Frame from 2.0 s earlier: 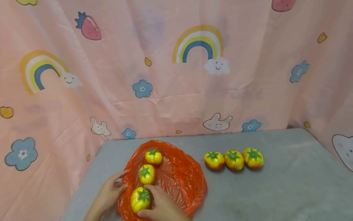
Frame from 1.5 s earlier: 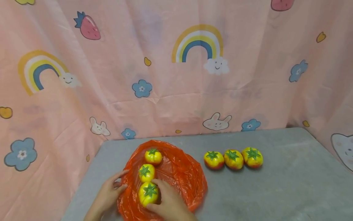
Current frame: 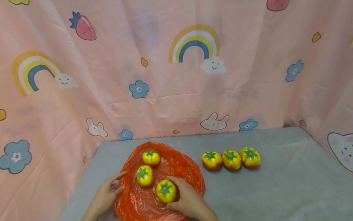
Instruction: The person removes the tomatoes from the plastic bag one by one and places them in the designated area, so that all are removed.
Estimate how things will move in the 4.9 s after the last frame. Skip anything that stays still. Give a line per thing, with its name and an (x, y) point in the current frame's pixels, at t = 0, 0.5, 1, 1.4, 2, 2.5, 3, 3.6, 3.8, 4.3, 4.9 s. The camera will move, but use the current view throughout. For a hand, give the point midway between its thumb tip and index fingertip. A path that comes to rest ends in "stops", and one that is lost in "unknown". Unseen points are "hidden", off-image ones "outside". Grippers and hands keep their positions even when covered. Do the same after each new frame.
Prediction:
yellow tomato with green stem: (167, 191) (167, 190) (167, 190) (167, 190) (182, 186) (198, 177) (210, 175) (217, 180) stops
right hand: (170, 191) (171, 190) (172, 189) (171, 189) (186, 184) (202, 176) (215, 175) (222, 178) stops

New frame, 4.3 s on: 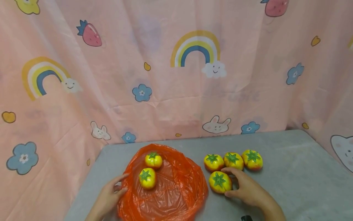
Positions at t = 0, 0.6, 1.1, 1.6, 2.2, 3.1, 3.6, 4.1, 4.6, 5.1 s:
right hand: (227, 181) (227, 181) (227, 180) (227, 180) (230, 175) (163, 177) (152, 174) (151, 179) (156, 180) (153, 181)

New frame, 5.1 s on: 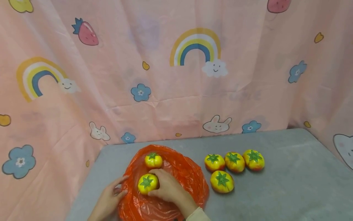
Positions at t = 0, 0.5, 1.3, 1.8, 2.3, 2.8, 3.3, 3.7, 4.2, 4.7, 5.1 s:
yellow tomato with green stem: (148, 184) (150, 187) (157, 188) (167, 185) (175, 186) (185, 186) (195, 181) (203, 176) (214, 175) (225, 177) (231, 173)
right hand: (153, 182) (153, 188) (160, 186) (171, 183) (180, 185) (189, 185) (199, 178) (206, 173) (218, 174) (228, 174) (233, 170)

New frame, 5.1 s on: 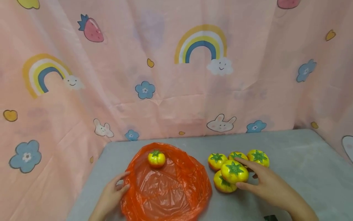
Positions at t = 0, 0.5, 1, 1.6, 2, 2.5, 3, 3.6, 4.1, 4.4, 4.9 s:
yellow tomato with green stem: (234, 173) (236, 173) (244, 173) (247, 176) (250, 177) (252, 178) (249, 179) (249, 181) stops
right hand: (237, 170) (239, 170) (248, 170) (251, 172) (254, 173) (256, 174) (253, 177) stops

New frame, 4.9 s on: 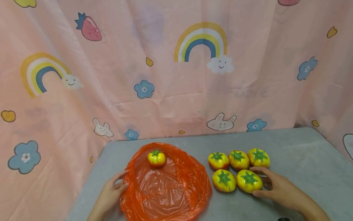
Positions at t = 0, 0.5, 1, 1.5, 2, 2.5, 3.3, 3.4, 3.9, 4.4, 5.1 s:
yellow tomato with green stem: (157, 159) (157, 159) (157, 159) (157, 159) (157, 159) (157, 159) (155, 159) (155, 160) (157, 171) (160, 175) (167, 177)
right hand: (254, 178) (254, 179) (253, 179) (246, 166) (174, 169) (165, 160) (160, 157) (160, 158) (163, 171) (165, 174) (171, 176)

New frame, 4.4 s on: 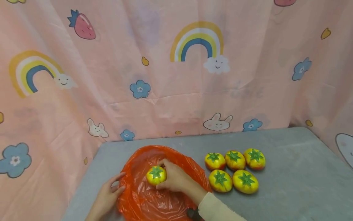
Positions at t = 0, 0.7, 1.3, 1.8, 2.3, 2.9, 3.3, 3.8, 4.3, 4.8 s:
yellow tomato with green stem: (157, 176) (164, 177) (165, 176) (181, 183) (206, 189) (243, 184) (258, 183) (273, 175) (273, 178) (271, 180)
right hand: (162, 175) (168, 177) (170, 175) (185, 181) (208, 188) (246, 182) (262, 181) (276, 173) (276, 175) (273, 176)

